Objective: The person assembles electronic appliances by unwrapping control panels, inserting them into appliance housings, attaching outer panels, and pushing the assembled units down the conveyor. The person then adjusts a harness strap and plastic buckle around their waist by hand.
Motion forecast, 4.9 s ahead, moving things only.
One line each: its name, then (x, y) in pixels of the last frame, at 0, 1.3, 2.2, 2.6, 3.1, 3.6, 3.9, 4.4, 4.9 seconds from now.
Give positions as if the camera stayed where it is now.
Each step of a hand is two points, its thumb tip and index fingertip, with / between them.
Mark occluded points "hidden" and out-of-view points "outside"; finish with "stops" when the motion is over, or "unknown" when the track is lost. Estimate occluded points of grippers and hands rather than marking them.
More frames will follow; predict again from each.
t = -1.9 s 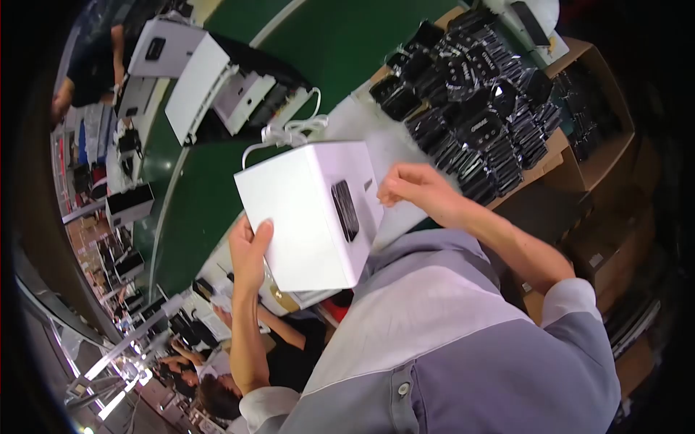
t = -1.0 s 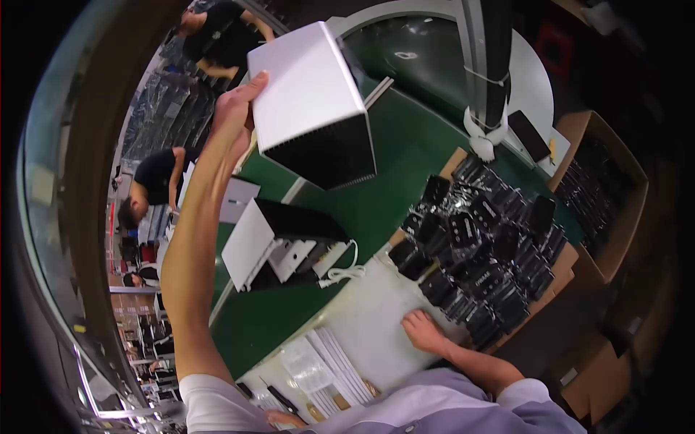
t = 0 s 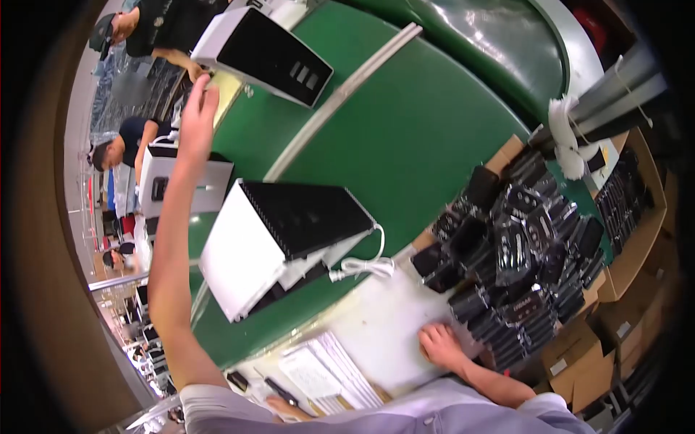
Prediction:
white and black appliance: (285, 244) (385, 352) (367, 405) (367, 405) (367, 405) (374, 391) stops
white grille panel: hidden hidden (297, 432) outside (394, 388) (382, 375) stops
left hand: (211, 85)/(211, 79) (337, 321)/(348, 303) outside outside (326, 356)/(321, 347) (320, 339)/(316, 328) (321, 340)/(318, 331) (322, 336)/(321, 329) (351, 310)/(344, 296)
right hand: (423, 346)/(421, 335) (441, 347)/(433, 332) (393, 399)/(384, 383) outside/(395, 426) (440, 413)/(430, 411) (416, 409)/(415, 413) (416, 407)/(413, 412) (415, 410)/(411, 416) (363, 426)/(360, 422)

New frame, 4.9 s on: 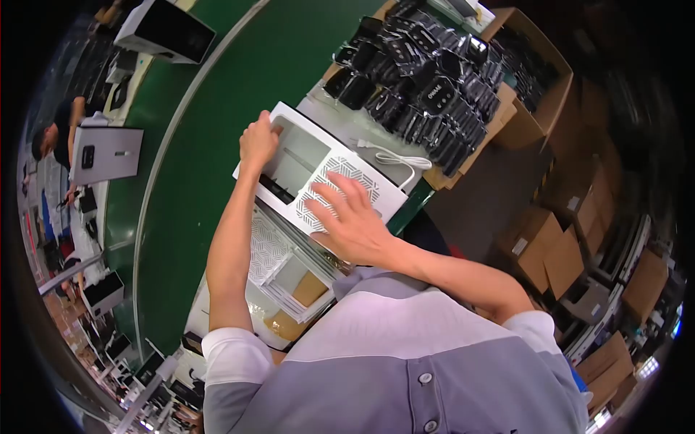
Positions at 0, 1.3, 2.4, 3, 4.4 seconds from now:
white and black appliance: (320, 179) (347, 164) (308, 173) stops
white grille panel: (323, 177) (335, 167) hidden hidden hidden
black control panel: hidden (437, 95) (448, 148) (427, 178) (430, 166)
left hand: (276, 129)/(268, 118) (389, 226)/(374, 227) (425, 157)/(404, 135) (391, 192)/(390, 177) (422, 198)/(416, 187)
right hand: (318, 236)/(308, 203) (449, 91)/(455, 90) (471, 131)/(459, 125) (447, 140)/(447, 134) (449, 168)/(454, 173)

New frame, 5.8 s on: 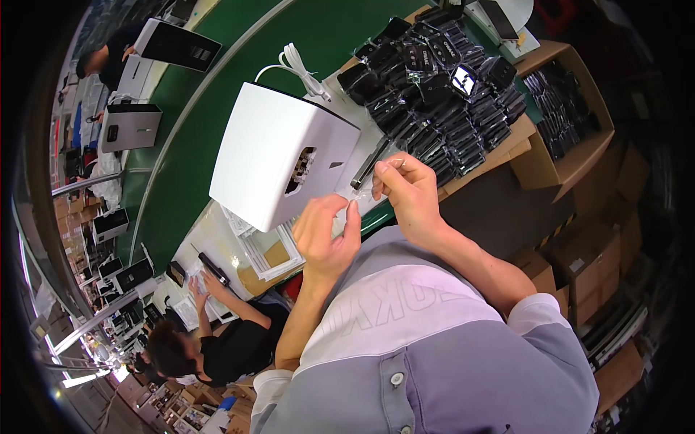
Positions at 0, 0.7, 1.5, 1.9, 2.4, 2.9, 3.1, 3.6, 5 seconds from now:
white and black appliance: (282, 155) (282, 155) (282, 155) (283, 153) (292, 170) (291, 171) (294, 165) (316, 161) (313, 151)
black control panel: (370, 163) (372, 169) (376, 171) (370, 180) (365, 163) (333, 163) (353, 162) (374, 167) (339, 160)
left hand: (352, 203)/(345, 205) (364, 201)/(353, 203) (360, 228)/(358, 230) (227, 137)/(222, 140) (238, 146)/(253, 152) (247, 147)/(239, 139) (250, 146)/(231, 126) (320, 149)/(320, 147) (260, 132)/(246, 95)
right hand: (380, 167)/(380, 174) (383, 167)/(386, 175) (390, 165)/(392, 174) (380, 174)/(384, 185) (372, 160)/(374, 170) (337, 161)/(347, 171) (355, 159)/(364, 169) (378, 165)/(384, 176) (344, 157)/(353, 167)

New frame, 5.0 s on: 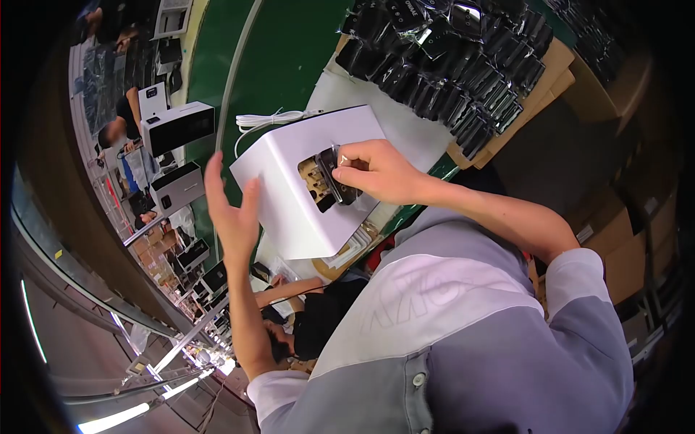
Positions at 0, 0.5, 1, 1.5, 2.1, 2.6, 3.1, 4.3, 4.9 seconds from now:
white and black appliance: (306, 179) (294, 182) (292, 181) (285, 176) (290, 183) (296, 188) (302, 185) (298, 188) (371, 154)
black control panel: (338, 176) (318, 180) (316, 180) (311, 176) (318, 178) (317, 181) (317, 181) (318, 184) hidden
left hand: (253, 179)/(226, 154) (257, 180)/(228, 161) (257, 179)/(230, 161) (260, 180)/(227, 159) (262, 181)/(227, 159) (258, 182)/(229, 161) (257, 181)/(229, 162) (265, 210)/(268, 199) (311, 193)/(304, 182)
right hand: (339, 174)/(353, 178) (319, 180)/(334, 184) (320, 183)/(332, 185) (301, 184)/(330, 182) (320, 200)/(332, 195) (320, 138)/(307, 105) (366, 167)/(364, 159) (379, 149)/(382, 153) (407, 97)/(373, 107)

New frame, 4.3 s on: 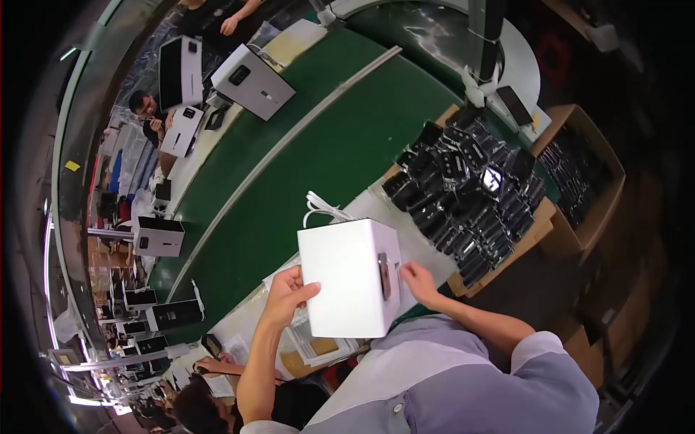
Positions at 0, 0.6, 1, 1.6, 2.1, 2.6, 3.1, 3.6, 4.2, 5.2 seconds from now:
white and black appliance: (347, 277) (398, 262) (419, 276) (363, 274) (327, 161) (302, 40) (294, 60) hidden hidden hidden
white grille panel: hidden (361, 248) (390, 279) hidden hidden hidden hidden hidden hidden hidden
left hand: (318, 284)/(319, 276) (389, 279)/(383, 269) (352, 241)/(336, 229) (340, 269)/(334, 266) (313, 148)/(297, 154) (277, 24)/(277, 31) (258, 44)/(259, 50) (323, 305)/(324, 307) (399, 389)/(412, 385) (396, 399)/(414, 397)
right hand: (404, 268)/(401, 272) (460, 230)/(429, 232) (478, 236)/(451, 234) (418, 233)/(396, 228) (381, 239)/(383, 229) (379, 246)/(379, 230) (378, 248)/(377, 235) (377, 253)/(376, 233) (407, 301)/(403, 295) (404, 327)/(401, 319)

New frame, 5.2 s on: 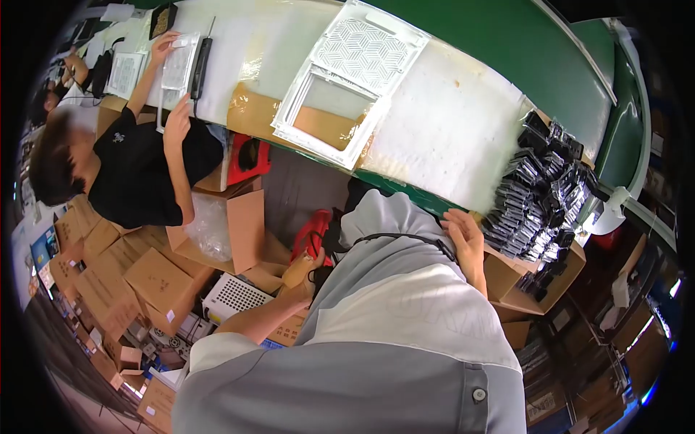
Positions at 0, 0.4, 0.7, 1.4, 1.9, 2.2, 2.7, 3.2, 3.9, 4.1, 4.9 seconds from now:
left hand: (323, 253)/(339, 265) (296, 251)/(316, 264) (301, 222)/(329, 235) (305, 223)/(335, 235) (313, 268)/(336, 260) (326, 237)/(340, 242) (357, 189)/(364, 199) (265, 206)/(264, 204) (315, 285)/(304, 277) (321, 284)/(308, 278) (330, 302)/(321, 298)
right hand: (452, 224)/(450, 211) (451, 236)/(448, 219) (371, 263)/(361, 246) (339, 267)/(358, 256) (363, 257)/(362, 260) (381, 242)/(375, 243) (360, 238)/(376, 247) (273, 197)/(280, 180) (269, 225)/(266, 205) (295, 242)/(283, 220) (354, 270)/(331, 252)

